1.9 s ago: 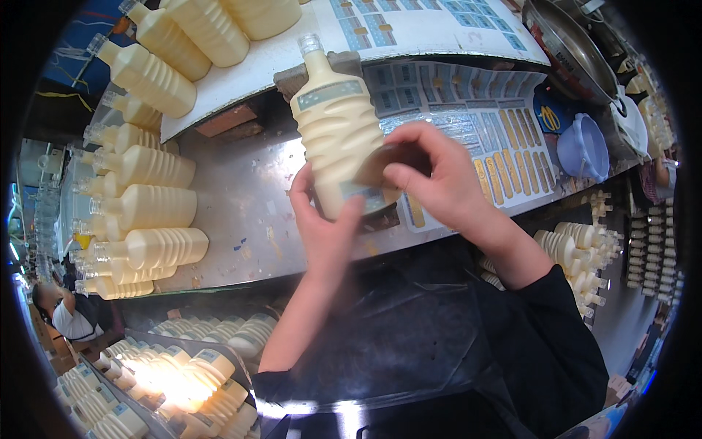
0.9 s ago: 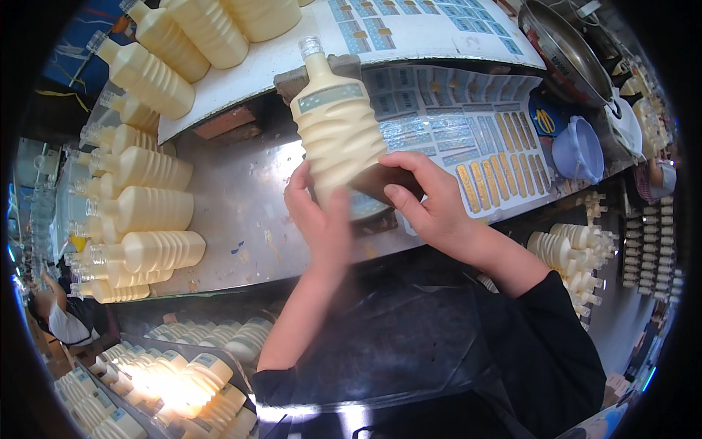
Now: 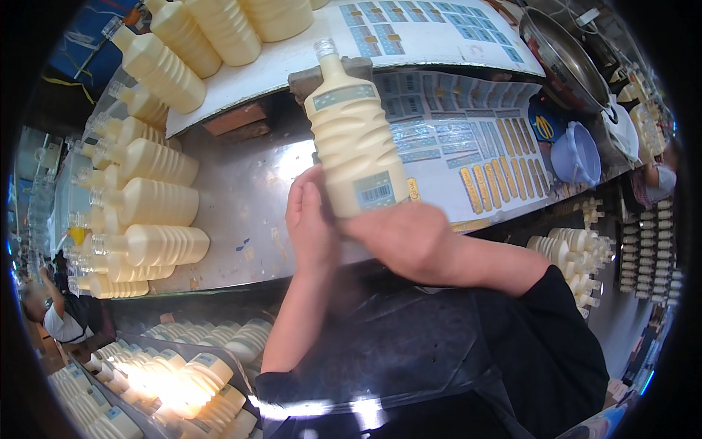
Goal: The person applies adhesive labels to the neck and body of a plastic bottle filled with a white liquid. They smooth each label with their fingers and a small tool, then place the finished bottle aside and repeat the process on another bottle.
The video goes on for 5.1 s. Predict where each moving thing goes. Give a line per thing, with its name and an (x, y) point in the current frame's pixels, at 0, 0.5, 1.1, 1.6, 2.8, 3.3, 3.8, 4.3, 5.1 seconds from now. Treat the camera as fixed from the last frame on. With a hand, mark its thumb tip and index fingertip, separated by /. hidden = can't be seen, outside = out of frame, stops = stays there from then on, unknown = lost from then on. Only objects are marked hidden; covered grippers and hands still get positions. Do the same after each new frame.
cream ribbed bottle with barcode label: (354, 140) (351, 138) (349, 139) (354, 142) (348, 150) (313, 267) hidden outside outside
flat brown scraper: (384, 181) (395, 163) (376, 188) hidden (395, 84) (399, 65) (292, 79) (279, 83) (294, 63)
left hand: (311, 183)/(321, 167) (360, 185)/(313, 160) (333, 180)/(314, 162) (317, 177)/(316, 162) (312, 96)/(311, 86) (370, 348)/(370, 355) unknown
right hand: (371, 227)/(365, 215) (400, 165)/(406, 138) (397, 215)/(387, 202) (377, 234)/(360, 219) (402, 75)/(404, 57) (408, 47)/(394, 34) (291, 57)/(278, 49) (271, 65)/(263, 60) (286, 48)/(280, 48)

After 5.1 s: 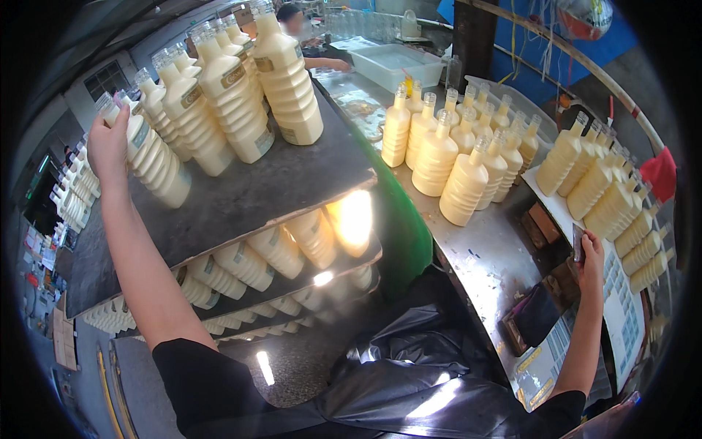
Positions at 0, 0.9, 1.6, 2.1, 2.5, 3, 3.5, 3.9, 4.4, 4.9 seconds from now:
cream ribbed bottle: (560, 160) (560, 160) (550, 158) (577, 187) (553, 298) (546, 299) (534, 299) (541, 298) (551, 297) (553, 298)
flat brown scraper: (578, 244) (573, 265) (571, 354) (566, 359) (551, 342) (601, 381) hidden hidden hidden (549, 407)
left hand: (125, 105)/(115, 113) (219, 4)/outside (574, 122)/(559, 103) (608, 156)/(599, 145) (589, 262)/(585, 247) (552, 307)/(553, 268) (538, 304)/(539, 268) (542, 303)/(542, 269) (553, 303)/(552, 274) (554, 299)/(549, 270)
right hand: (585, 234)/(583, 230) (582, 264)/(581, 251) (576, 357)/(580, 341) (576, 337)/(569, 335) (563, 303)/(568, 295) (620, 356)/(616, 355) unknown

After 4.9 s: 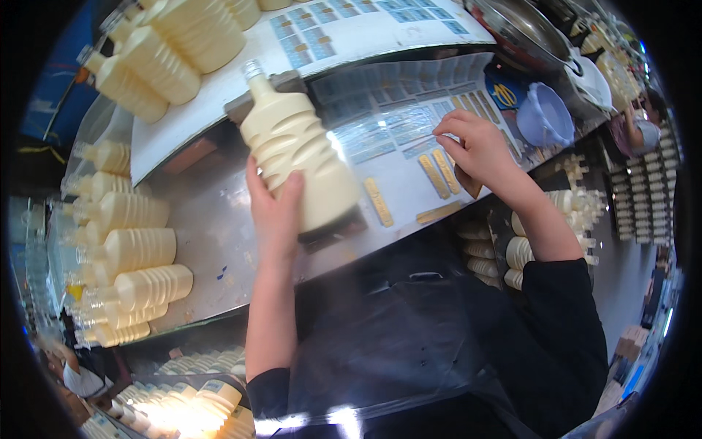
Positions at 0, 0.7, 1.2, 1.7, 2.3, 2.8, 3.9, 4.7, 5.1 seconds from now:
flat brown scraper: (468, 181) (417, 204) (419, 188) (422, 207) (438, 255) (442, 244) (355, 156) (357, 139) (359, 142)
blue dotted label strip: (419, 148) hidden hidden hidden (391, 193) (398, 211) (275, 125) (287, 124) (289, 124)
left hand: (297, 170)/(258, 154) (290, 180)/(259, 160) (293, 180)/(259, 161) (291, 176)/(261, 156) (279, 185)/(244, 169) (376, 224)/(374, 208) (249, 133)/(251, 138) (258, 130)/(254, 126) (260, 129)/(254, 127)
right hand: (441, 141)/(439, 136) (400, 167)/(390, 159) (395, 149)/(388, 141) (403, 168)/(393, 154) (411, 231)/(414, 212) (405, 209)/(407, 214) (297, 112)/(308, 117) (305, 105)/(314, 107) (309, 108)/(318, 108)

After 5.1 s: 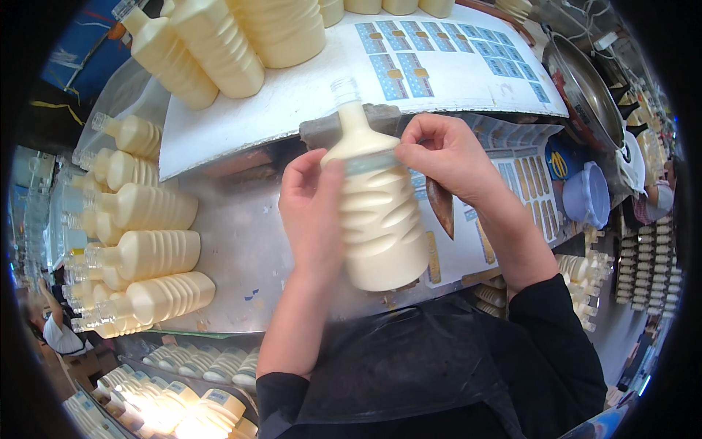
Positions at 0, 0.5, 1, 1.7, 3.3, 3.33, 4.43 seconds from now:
flat brown scraper: (441, 205) (443, 199) (427, 212) (430, 205) (428, 217) (428, 217) (448, 209)
left hand: (335, 161)/(323, 153) (313, 159)/(322, 151) (326, 160)/(327, 152) (313, 166)/(325, 148) (319, 164)/(326, 155) (318, 164)/(326, 155) (382, 191)/(350, 156)
right hand: (396, 152)/(403, 153) (401, 138)/(397, 136) (381, 149)/(383, 142) (395, 144)/(375, 140) (382, 155)/(384, 142) (382, 155)/(383, 142) (408, 154)/(392, 139)

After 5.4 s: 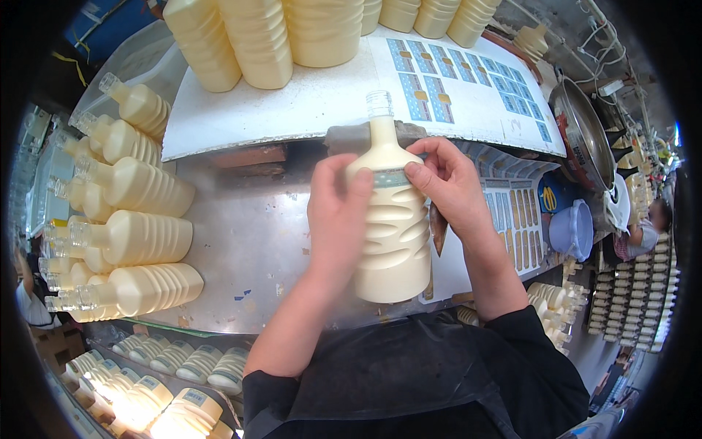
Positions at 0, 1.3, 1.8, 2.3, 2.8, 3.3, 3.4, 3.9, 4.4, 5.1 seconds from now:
flat brown scraper: (438, 227) (448, 225) (451, 227) (436, 236) (432, 234) (435, 246) (437, 248) (438, 262) (428, 237) (437, 234)
blue dotted label strip: (391, 179) (393, 176) (388, 176) (374, 177) stops
left hand: (366, 172)/(353, 162) (338, 177)/(346, 164) (349, 176)/(348, 162) (336, 175)/(340, 163) (340, 178)/(336, 164) (378, 215)/(325, 168) (376, 215)/(326, 168) (376, 215)/(326, 168) (354, 173)/(342, 157) (349, 182)/(328, 157)
right hand: (405, 169)/(408, 156) (421, 158)/(412, 152) (426, 168)/(400, 164) (409, 168)/(397, 157) (407, 167)/(396, 158) (411, 181)/(397, 162) (415, 183)/(399, 162) (431, 197)/(424, 170) (403, 169)/(406, 161) (416, 169)/(406, 160)

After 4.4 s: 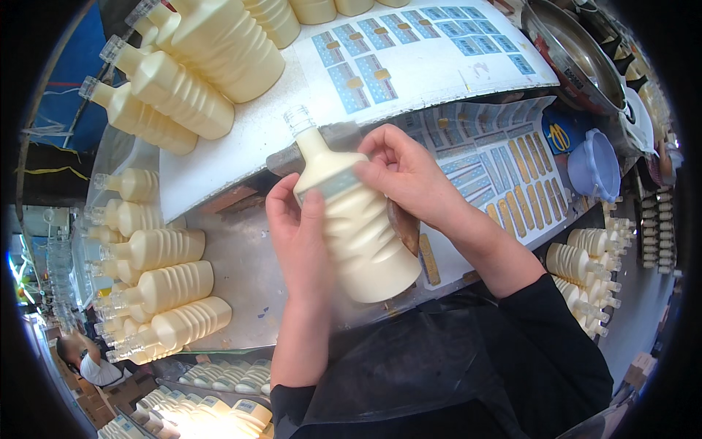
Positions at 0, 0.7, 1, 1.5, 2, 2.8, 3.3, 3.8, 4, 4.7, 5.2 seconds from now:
cream ribbed bottle: (353, 219) (353, 219) (352, 219) (351, 223) (361, 222) (354, 217) (354, 216) (354, 224) (356, 217) (359, 234) (360, 227)
flat brown scraper: (405, 228) (415, 222) (420, 251) (420, 268) (427, 265) (413, 218) (410, 213) (310, 142) (367, 128) (297, 144) (312, 143)
blue dotted label strip: (335, 184) (332, 185) (330, 187) (334, 196) (358, 196) (340, 181) (338, 181) (328, 186) (344, 180) (338, 183) (333, 185)
left hand: (307, 189)/(297, 176) (305, 199)/(289, 178) (345, 226)/(299, 188) (351, 237)/(301, 190) (381, 238)/(307, 194) (302, 188)/(302, 175) (288, 187)/(301, 174) (303, 185)/(304, 174) (306, 189)/(305, 175) (286, 193)/(310, 171) (291, 189)/(313, 171)
right hand: (356, 168)/(362, 156) (371, 162)/(363, 154) (389, 185)/(372, 167) (399, 205)/(384, 174) (410, 201)/(393, 169) (361, 159)/(355, 155) (369, 149)/(357, 151) (330, 139)/(331, 106) (374, 123)/(375, 96) (314, 161)/(302, 122) (330, 148)/(316, 119)

